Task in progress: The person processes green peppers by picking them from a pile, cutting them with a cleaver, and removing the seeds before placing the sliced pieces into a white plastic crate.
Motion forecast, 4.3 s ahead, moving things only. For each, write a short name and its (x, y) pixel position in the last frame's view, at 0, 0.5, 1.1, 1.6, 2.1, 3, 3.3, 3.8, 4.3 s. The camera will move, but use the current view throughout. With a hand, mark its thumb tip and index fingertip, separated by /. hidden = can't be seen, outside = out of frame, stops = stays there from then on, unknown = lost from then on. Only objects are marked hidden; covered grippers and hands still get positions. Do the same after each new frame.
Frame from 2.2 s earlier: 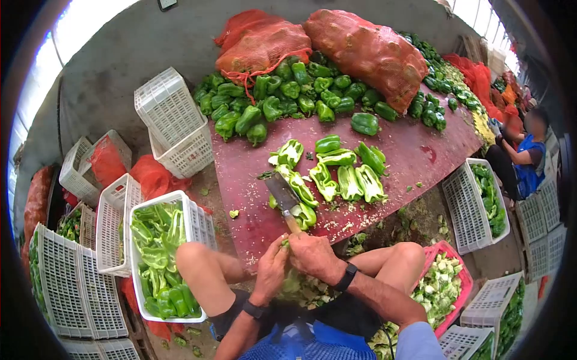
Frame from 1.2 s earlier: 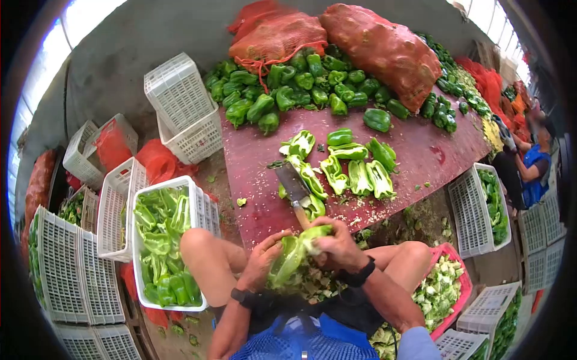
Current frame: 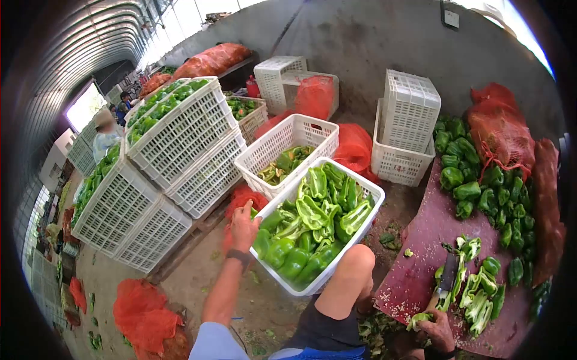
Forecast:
green pepper half: (252, 214) (264, 227) hidden hidden hidden hidden hidden hidden hidden
small pale green pepper piece: (418, 320) (410, 314) (403, 325) (416, 324) (409, 327) (336, 257) (291, 221) hidden hidden
green pepper half: (444, 301) (444, 301) (444, 301) (444, 301) (444, 301) (444, 301) (444, 301) (444, 301) (456, 304)
left hand: (260, 218)/(249, 201) (263, 235)/(265, 224) (394, 314)/(396, 309) (413, 323)/(408, 326) (409, 330)/(405, 326) (336, 250)/(332, 257) (291, 220)/(285, 220) (316, 223)/(317, 218) (411, 318)/(415, 312)
right hand: (419, 324)/(419, 318) (410, 317)/(409, 314) (405, 331)/(404, 314) (422, 325)/(430, 309) (418, 327)/(412, 318) (416, 339)/(416, 335) (408, 342)/(411, 344) (430, 324)/(431, 328) (457, 313)/(456, 318)

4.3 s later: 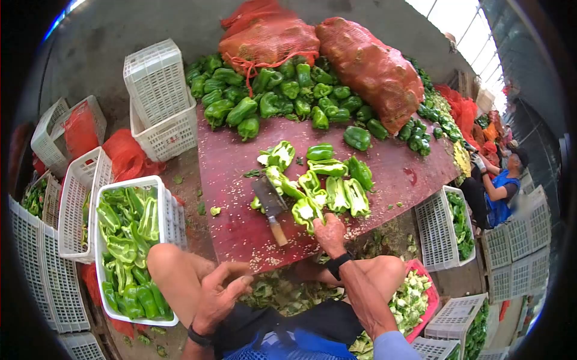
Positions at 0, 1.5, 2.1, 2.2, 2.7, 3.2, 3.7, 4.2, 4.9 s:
green pepper half: (307, 213) (242, 270) (230, 244) (213, 257) (107, 271) (108, 285) hidden hidden hidden
green pepper half: (313, 187) (313, 187) (313, 187) (313, 187) (313, 187) (313, 187) (313, 187) (315, 189) (260, 256)
left hand: (248, 281)/(248, 270) (228, 248)/(240, 240) (194, 249)/(217, 237) (208, 248)/(218, 238) (90, 264)/(98, 258) (118, 284)/(107, 276) (119, 275)/(111, 268) (122, 258)/(121, 251) (265, 251)/(262, 241)
right hand: (318, 219)/(324, 221) (286, 270)/(282, 266) (247, 258)/(241, 235) (235, 276)/(220, 253) (242, 267)/(239, 262) (240, 271)/(239, 267) (317, 202)/(316, 200) (316, 200)/(323, 198) (276, 264)/(282, 249)

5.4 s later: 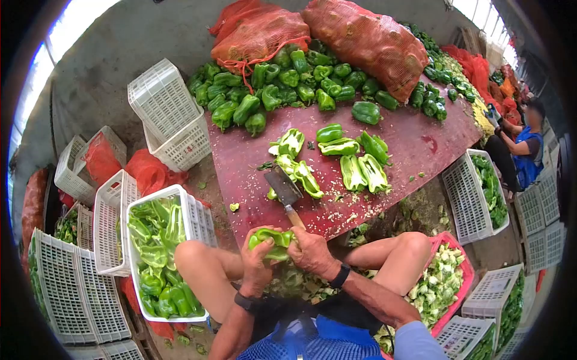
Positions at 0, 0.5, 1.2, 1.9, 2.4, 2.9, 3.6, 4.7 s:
green pepper half: (271, 243) (265, 250) (270, 252) (285, 252) (326, 202) (136, 286) (149, 297) hidden
left hand: (271, 240)/(270, 229) (248, 245)/(257, 232) (267, 243)/(268, 241) (266, 242)/(279, 224) (279, 243)/(281, 237) (127, 283)/(126, 270) (148, 295)/(138, 290) (123, 260)/(122, 258)
right hand: (293, 243)/(292, 233) (303, 242)/(291, 236) (288, 254)/(294, 250) (299, 244)/(288, 245) (332, 215)/(330, 201) (178, 288)/(160, 267) (200, 270)/(201, 267) (372, 157)/(373, 153)

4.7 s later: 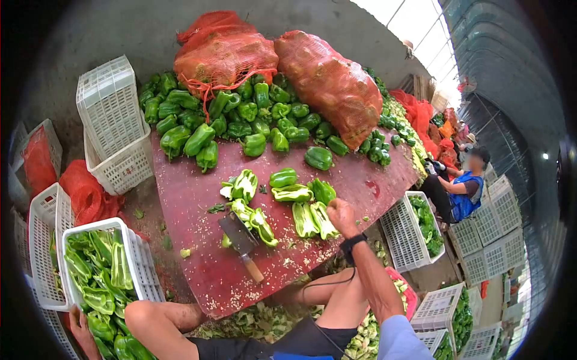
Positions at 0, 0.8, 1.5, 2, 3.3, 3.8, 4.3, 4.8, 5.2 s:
long green pepper half: (323, 192) (259, 257) (264, 304) (262, 305) (264, 326) (242, 322) (230, 306) (226, 286) (143, 302)
left hand: (74, 312)/(71, 306) (227, 254)/(264, 253) (270, 312)/(263, 286) (261, 317)/(256, 287) (265, 323)/(265, 302) (242, 318)/(232, 293) (225, 302)/(226, 283) (203, 297)/(193, 290) (129, 312)/(119, 294)
right hand: (329, 207)/(329, 203) (295, 259)/(291, 250) (280, 292)/(273, 275) (279, 289)/(275, 270) (273, 294)/(266, 287) (295, 276)/(288, 274) (250, 321)/(237, 308) (232, 291)/(232, 285) (172, 313)/(164, 293)

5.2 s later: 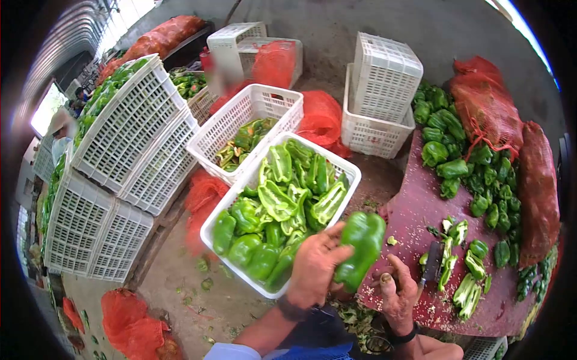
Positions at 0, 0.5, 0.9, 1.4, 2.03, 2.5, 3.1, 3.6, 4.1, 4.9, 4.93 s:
long green pepper half: (359, 249) (244, 195) stops
narrow green pepper half: (446, 272) (446, 272) (446, 272) (446, 272) (436, 292) (423, 305) (401, 316) (408, 312) (433, 301) (267, 213) (266, 212)
left hand: (348, 248)/(344, 227) (232, 193)/(228, 180) (243, 204)/(246, 190) (245, 193)/(247, 180) (420, 294)/(421, 284) (424, 306)/(427, 299) (413, 296)/(416, 309) (412, 294)/(419, 295) (415, 319)/(416, 310) (268, 210)/(268, 207) (267, 212)/(265, 209)
right hand: (384, 278)/(388, 260) (380, 283)/(378, 278) (387, 286)/(387, 280) (476, 290)/(476, 288) (438, 297)/(441, 290) (417, 312)/(424, 311) (435, 324)/(430, 324) (412, 325)/(400, 318) (431, 315)/(434, 306) (388, 312)/(392, 301) (389, 313)/(393, 302)

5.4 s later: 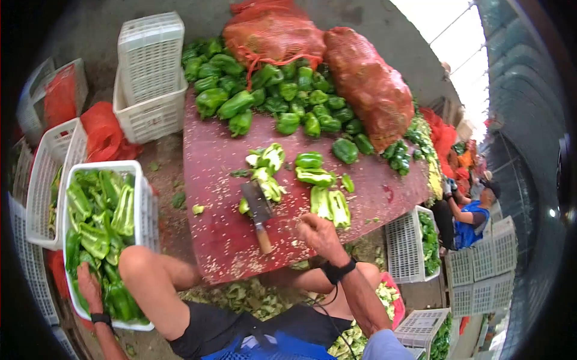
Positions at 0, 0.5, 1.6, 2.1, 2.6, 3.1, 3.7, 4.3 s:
green pepper half: (339, 209) (334, 208) (257, 279) (257, 285) (253, 282) (254, 287) (253, 289) (246, 264)
left hand: (94, 272)/(89, 264) (90, 263)/(89, 255) (273, 286)/(263, 262) (265, 292)/(261, 260) (244, 280)/(245, 256) (251, 288)/(250, 261) (255, 289)/(255, 266) (238, 265)/(237, 245)
right hand: (301, 225)/(300, 222) (340, 212)/(339, 215) (264, 274)/(274, 264) (279, 270)/(277, 263) (282, 281)/(281, 273) (277, 274)/(284, 277) (263, 278)/(270, 276) (249, 283)/(246, 267)

